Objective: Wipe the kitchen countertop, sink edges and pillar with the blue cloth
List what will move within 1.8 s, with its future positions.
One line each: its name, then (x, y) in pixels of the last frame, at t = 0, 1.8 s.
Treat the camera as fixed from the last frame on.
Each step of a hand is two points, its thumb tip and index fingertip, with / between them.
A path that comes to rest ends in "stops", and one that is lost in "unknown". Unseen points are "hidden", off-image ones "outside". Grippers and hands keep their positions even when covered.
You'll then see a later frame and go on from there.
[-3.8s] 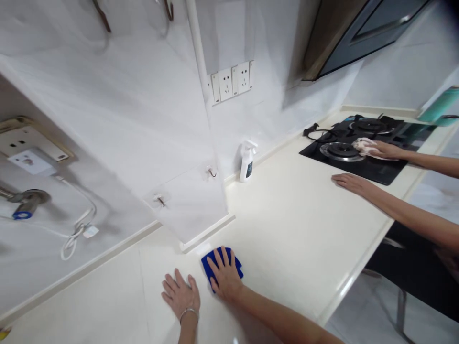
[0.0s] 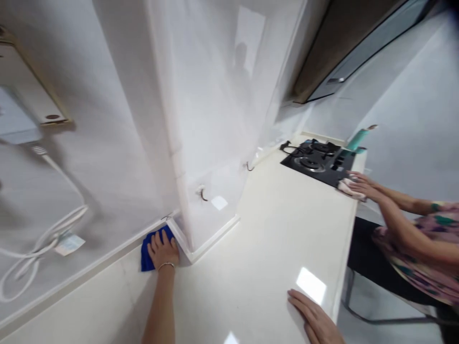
blue cloth: (156, 247) outside
left hand: (172, 238)/(163, 231) (71, 316)/(40, 325)

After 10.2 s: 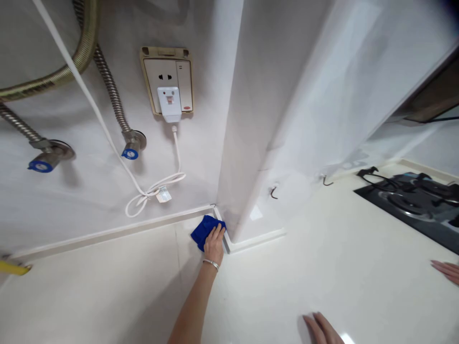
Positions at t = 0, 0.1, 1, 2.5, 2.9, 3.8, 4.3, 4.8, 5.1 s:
blue cloth: (207, 231) (209, 241) (187, 314) (61, 285) outside outside hidden hidden outside
left hand: (215, 242)/(225, 228) (219, 251)/(228, 236) outside unknown

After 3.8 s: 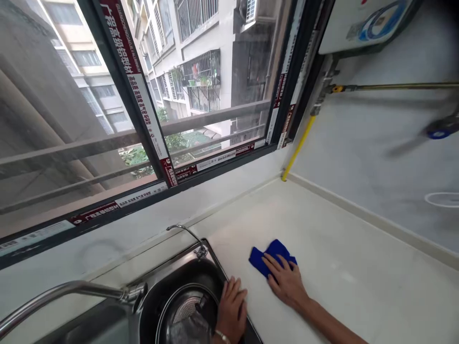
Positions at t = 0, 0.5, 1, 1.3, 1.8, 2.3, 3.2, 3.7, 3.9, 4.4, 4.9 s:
blue cloth: (272, 258) (220, 225) (215, 216) (237, 207) (198, 225) (238, 207) (224, 212) (212, 227) (218, 234) (233, 258) (271, 315)
left hand: (241, 307)/(247, 292) (177, 252)/(178, 248) (169, 237)/(167, 248) (171, 238)/(169, 249) (171, 241)/(170, 246) (171, 240)/(169, 247) (172, 241)/(170, 248) (172, 240)/(170, 245) stops
right hand: (272, 275)/(261, 258) (213, 237)/(207, 228) (210, 223)/(204, 221) (230, 211)/(227, 208) (188, 236)/(185, 234) (231, 209)/(229, 207) (217, 218)/(214, 215) (207, 239)/(200, 234) (212, 246)/(207, 243) (227, 276)/(219, 268) outside/(253, 339)

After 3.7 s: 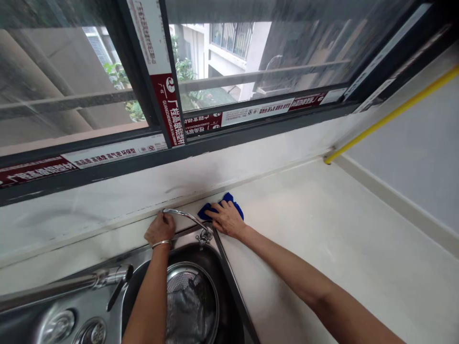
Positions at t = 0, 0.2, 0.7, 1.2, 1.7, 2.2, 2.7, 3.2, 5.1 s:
blue cloth: (222, 208) (229, 219) (246, 255) (287, 340) (227, 199) (239, 182) (303, 170) (280, 172) (264, 195)
right hand: (212, 221)/(204, 213) (219, 232)/(211, 226) (233, 274)/(223, 260) outside (217, 205)/(213, 196) (229, 186)/(223, 180) (303, 164)/(305, 160) (274, 168)/(274, 164) (252, 207)/(249, 194)

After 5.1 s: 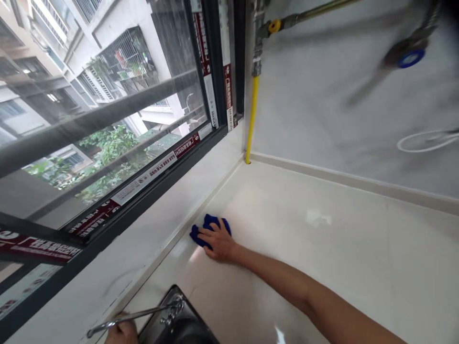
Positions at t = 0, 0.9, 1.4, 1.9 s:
blue cloth: (210, 230) outside (211, 307) outside
right hand: (205, 250)/(197, 239) outside (206, 340)/(192, 315) outside

